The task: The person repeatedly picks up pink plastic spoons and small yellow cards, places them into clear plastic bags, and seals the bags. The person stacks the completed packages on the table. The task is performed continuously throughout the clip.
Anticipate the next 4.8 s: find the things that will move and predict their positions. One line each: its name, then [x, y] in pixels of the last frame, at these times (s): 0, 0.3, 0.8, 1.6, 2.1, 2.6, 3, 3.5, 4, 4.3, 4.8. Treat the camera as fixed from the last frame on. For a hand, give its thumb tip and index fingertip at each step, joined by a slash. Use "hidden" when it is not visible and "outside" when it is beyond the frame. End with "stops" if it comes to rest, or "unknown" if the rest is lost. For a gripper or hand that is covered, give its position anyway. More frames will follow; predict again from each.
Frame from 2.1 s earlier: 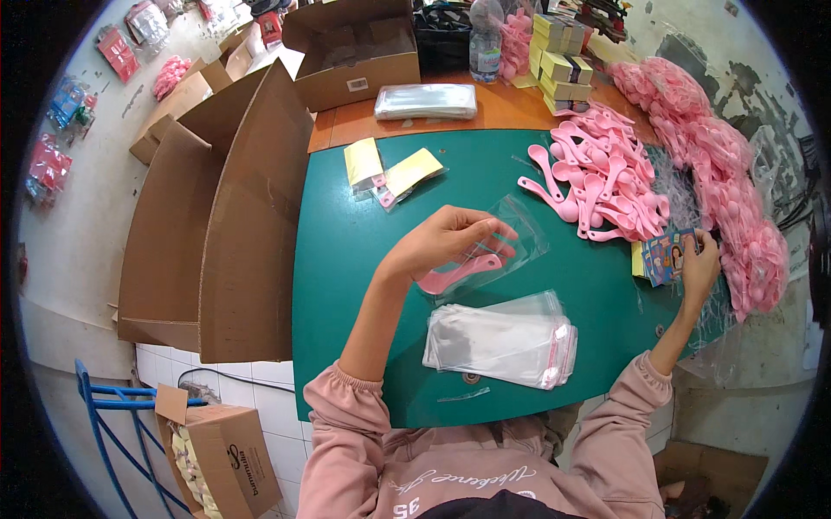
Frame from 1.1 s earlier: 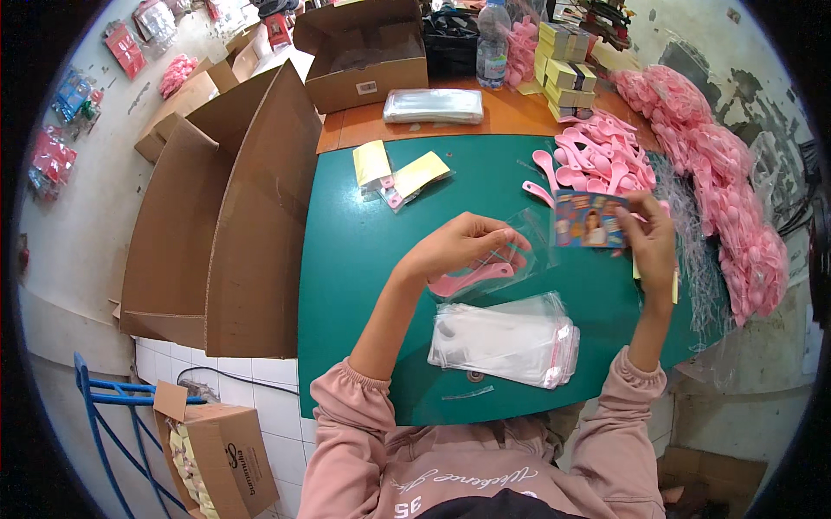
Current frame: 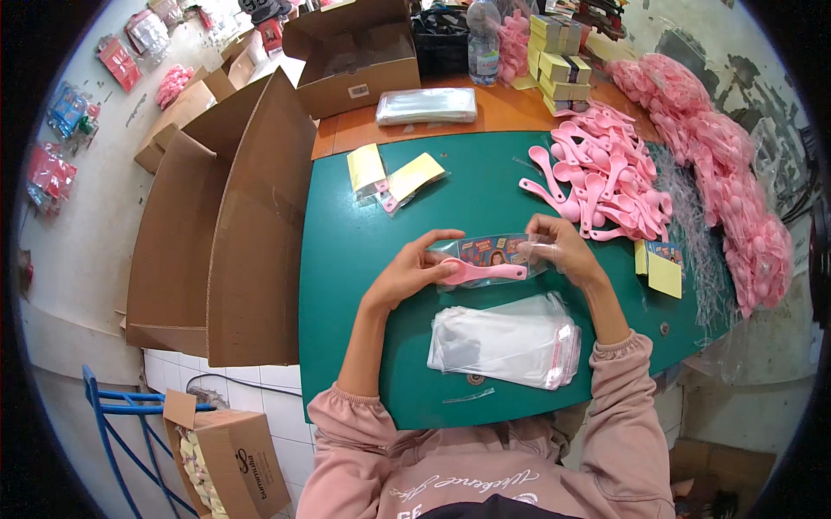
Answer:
clear plastic bag: [491, 259] [502, 262] [514, 229] [482, 248] [488, 234] [486, 234] [486, 233] [482, 235] [485, 231] stops
pink plastic measuring spoon set: [480, 272] [499, 272] [501, 233] [484, 253] [500, 239] [498, 243] [496, 245] [493, 248] [501, 243] [497, 247] [497, 251]
picture card with yellow back: [492, 254] [495, 255] [502, 221] [479, 220] [486, 209] [485, 214] [485, 219] stops
left hand: [460, 264]/[463, 235] [464, 266]/[466, 254] [454, 236]/[443, 205] [470, 252]/[459, 215] [473, 262]/[463, 224] [470, 270]/[467, 236] [470, 267]/[477, 252] [464, 259]/[478, 261] [465, 259]/[476, 255] [473, 264]/[469, 260] [472, 255]/[462, 245]
right hand: [519, 249]/[528, 246] [516, 256]/[520, 253] [529, 231]/[523, 223] [499, 254]/[496, 224] [511, 240]/[509, 220] [483, 289]/[485, 275] [484, 295]/[487, 285] [594, 188]/[595, 171] [508, 259]/[512, 249] [508, 258]/[509, 256] [508, 249]/[517, 247]

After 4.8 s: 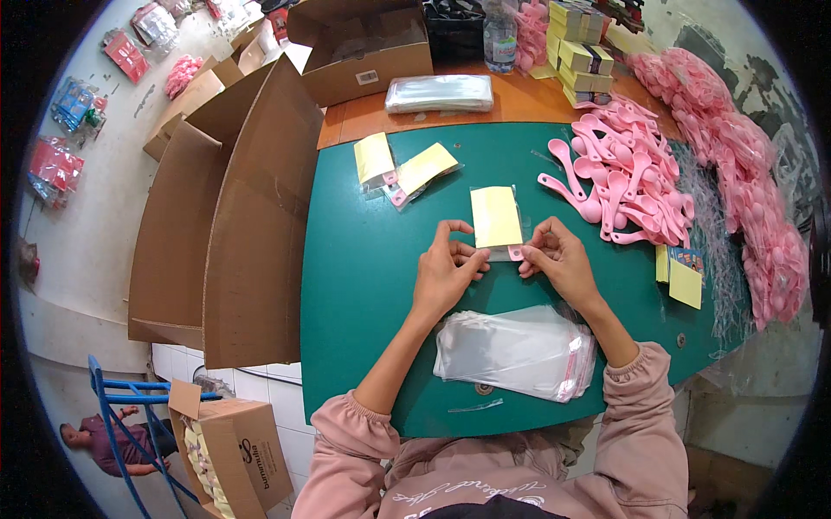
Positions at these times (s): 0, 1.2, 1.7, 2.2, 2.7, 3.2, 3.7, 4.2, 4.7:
clear plastic bag: [497, 223] [405, 151] stops
pink plastic measuring spoon set: [513, 248] [428, 157] stops
picture card with yellow back: [496, 217] [398, 147] stops
pink plastic measuring spoon set: [571, 197] [567, 190] [592, 198] [557, 240] [550, 217] [523, 255] [463, 267] [467, 268] [469, 264]
clear plastic bag: [513, 348] [523, 336] [524, 316] [509, 299] [479, 280] [518, 269] [491, 236] [498, 235] [478, 236]
picture card with yellow back: [686, 284] [686, 284] [686, 284] [686, 284] [686, 284] [686, 284] [686, 284] [695, 276] [529, 239]
clear plastic bag: hidden hidden hidden [533, 298] [514, 298] stops
left hand: [486, 251]/[476, 241] [530, 310]/[535, 285] [530, 302]/[534, 284] [509, 262]/[503, 255] [494, 243]/[490, 231] [508, 257]/[510, 261] [493, 209]/[506, 227] [500, 208]/[512, 225] [468, 195]/[493, 212]
right hand: [525, 247]/[534, 244] [567, 196]/[568, 170] [613, 190]/[616, 177] [574, 215]/[568, 198] [582, 203]/[573, 192] [547, 228]/[548, 214] [665, 221]/[657, 210] [713, 268]/[722, 261] [558, 267]/[549, 258]

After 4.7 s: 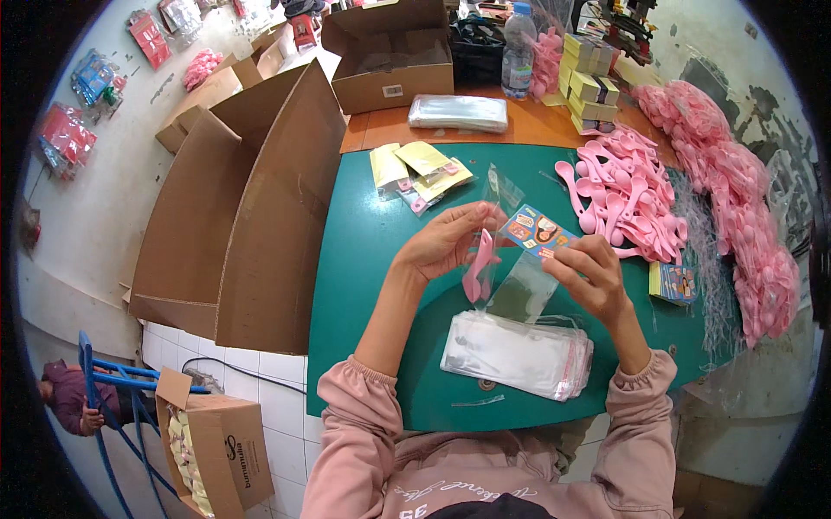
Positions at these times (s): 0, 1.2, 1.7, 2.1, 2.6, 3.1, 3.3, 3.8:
pink plastic measuring spoon set: [479, 265] [471, 273] [478, 294] [480, 293] [474, 289] [474, 288] [477, 291] [482, 297]
clear plastic bag: [488, 240] [494, 258] [498, 285] [499, 282] [494, 277] [500, 270] [500, 276] [506, 286]
picture card with yellow back: [539, 234] [545, 231] [530, 277] [520, 278] [500, 277] [501, 277] [505, 280] [516, 288]
left hand: [482, 203]/[502, 220] [506, 227]/[510, 237] [526, 259]/[527, 257] [525, 258]/[524, 260] [513, 248]/[512, 253] [515, 248]/[513, 256] [520, 253]/[516, 258] [525, 261]/[516, 239]
right hand: [558, 272]/[552, 262] [565, 223]/[564, 213] [546, 271]/[550, 265] [544, 266]/[543, 262] [557, 252]/[553, 240] [560, 238]/[554, 232] [540, 263]/[532, 254] [533, 274]/[529, 267]

